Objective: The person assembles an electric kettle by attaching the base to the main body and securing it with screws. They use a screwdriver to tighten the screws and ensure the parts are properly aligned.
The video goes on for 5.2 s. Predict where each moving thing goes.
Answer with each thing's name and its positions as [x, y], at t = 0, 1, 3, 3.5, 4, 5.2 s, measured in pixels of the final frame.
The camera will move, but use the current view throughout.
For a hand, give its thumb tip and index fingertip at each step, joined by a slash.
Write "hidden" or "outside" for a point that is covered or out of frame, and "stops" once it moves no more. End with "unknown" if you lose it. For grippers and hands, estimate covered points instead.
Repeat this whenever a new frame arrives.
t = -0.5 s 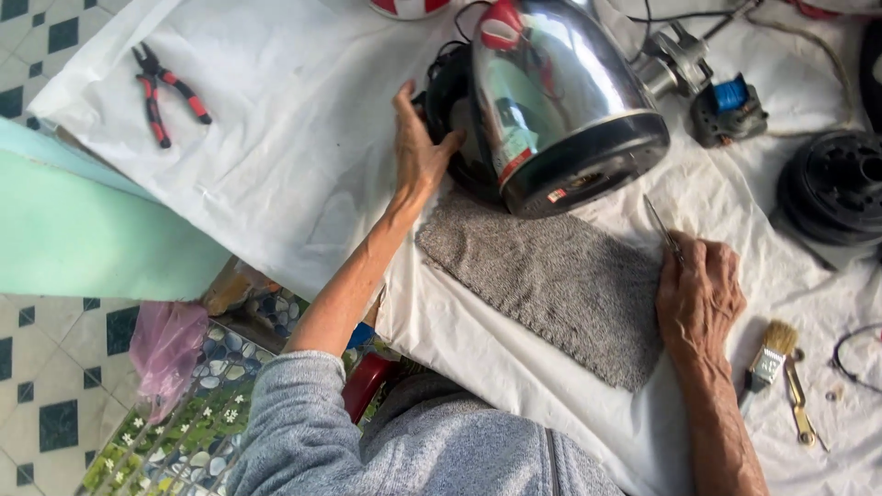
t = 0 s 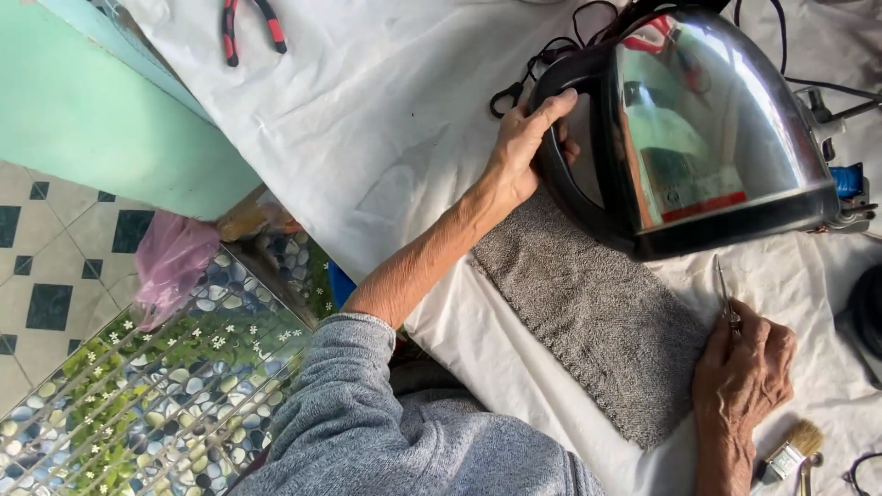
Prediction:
stainless steel electric kettle: [696, 135] [399, 0] hidden hidden hidden outside
left hand: [572, 100]/[567, 105] outside unknown

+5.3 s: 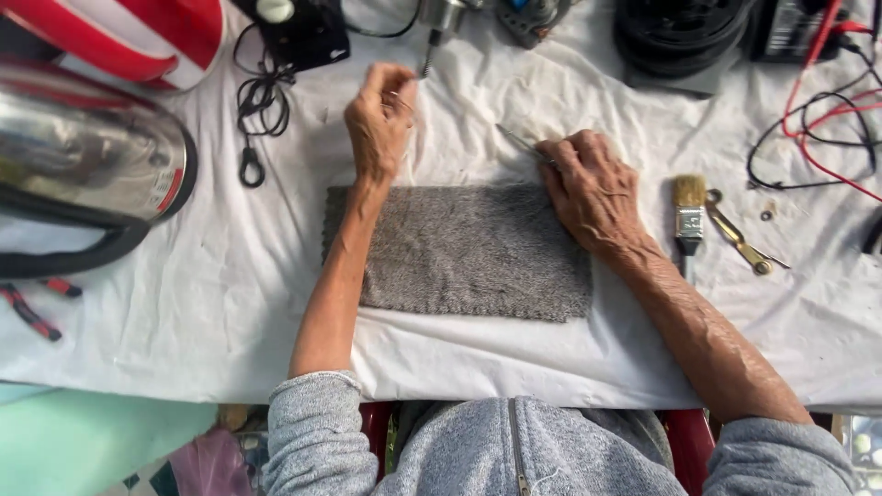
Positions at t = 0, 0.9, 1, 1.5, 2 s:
left hand: [411, 82]/[409, 77] [383, 52]/[387, 52] stops

